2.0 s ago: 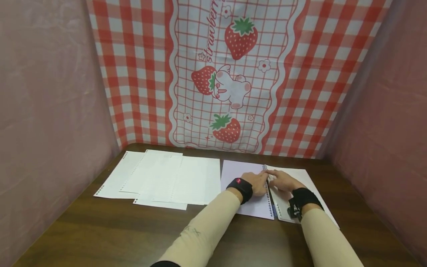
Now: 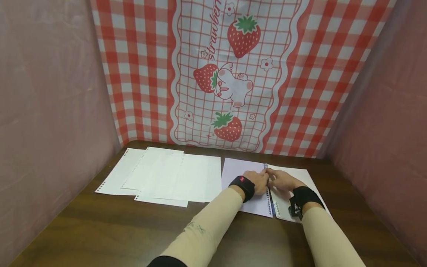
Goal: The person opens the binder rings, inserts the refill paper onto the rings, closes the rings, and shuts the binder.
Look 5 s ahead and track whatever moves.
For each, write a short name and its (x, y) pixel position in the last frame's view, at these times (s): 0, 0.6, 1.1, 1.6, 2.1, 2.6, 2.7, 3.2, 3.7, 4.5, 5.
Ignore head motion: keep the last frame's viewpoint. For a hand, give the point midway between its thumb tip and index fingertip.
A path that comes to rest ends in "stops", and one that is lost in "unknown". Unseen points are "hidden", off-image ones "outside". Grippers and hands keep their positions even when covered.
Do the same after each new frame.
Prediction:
right hand: (270, 177) (270, 177) (271, 177) (271, 176) (273, 173) (272, 173) (272, 173) (271, 173) (271, 171) stops

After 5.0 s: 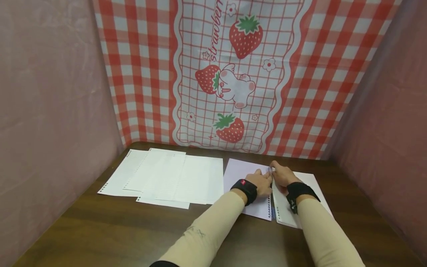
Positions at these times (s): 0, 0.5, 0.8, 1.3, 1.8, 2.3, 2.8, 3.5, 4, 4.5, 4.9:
left hand: (275, 182) (275, 181) (275, 181) (274, 182) (275, 182) (275, 183) (273, 183) (273, 185) (274, 203) (273, 214) (264, 213)
right hand: (275, 170) (275, 170) (276, 170) (277, 171) (275, 173) (274, 175) (275, 176) (275, 176) (274, 183) (277, 183) (277, 183)

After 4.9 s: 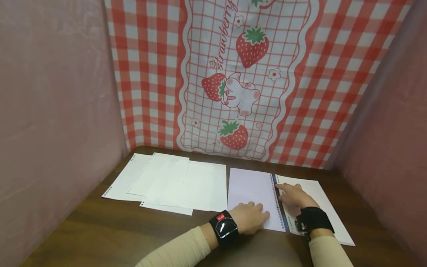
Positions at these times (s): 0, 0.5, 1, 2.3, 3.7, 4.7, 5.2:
left hand: (267, 221) (258, 221) (258, 221) (219, 190) (226, 203) stops
right hand: (281, 191) (281, 191) (281, 193) (259, 171) (240, 179) stops

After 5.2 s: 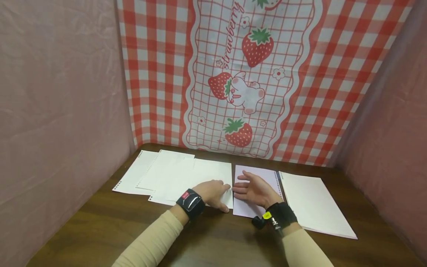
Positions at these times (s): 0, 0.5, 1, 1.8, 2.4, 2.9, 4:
left hand: (233, 199) (234, 197) (231, 197) (224, 189) (224, 193) (229, 192) (222, 194)
right hand: (244, 174) (243, 174) (243, 175) (245, 174) (236, 178) (231, 184) (231, 187)

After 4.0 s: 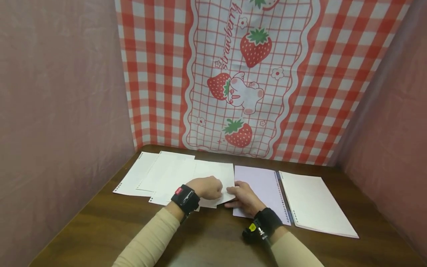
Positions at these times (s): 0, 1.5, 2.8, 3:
white hole-punched refill sheet: (214, 181) (236, 162) (262, 152) (266, 152)
left hand: (222, 194) (219, 158) (239, 155) (237, 156)
right hand: (231, 188) (258, 165) (284, 159) (290, 158)

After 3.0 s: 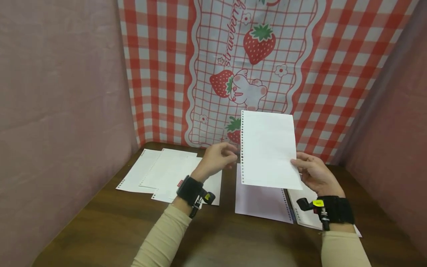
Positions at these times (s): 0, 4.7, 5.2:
white hole-punched refill sheet: (270, 150) (320, 177) (318, 181)
left hand: (240, 154) (268, 213) (264, 212)
right hand: (293, 156) (348, 176) (345, 178)

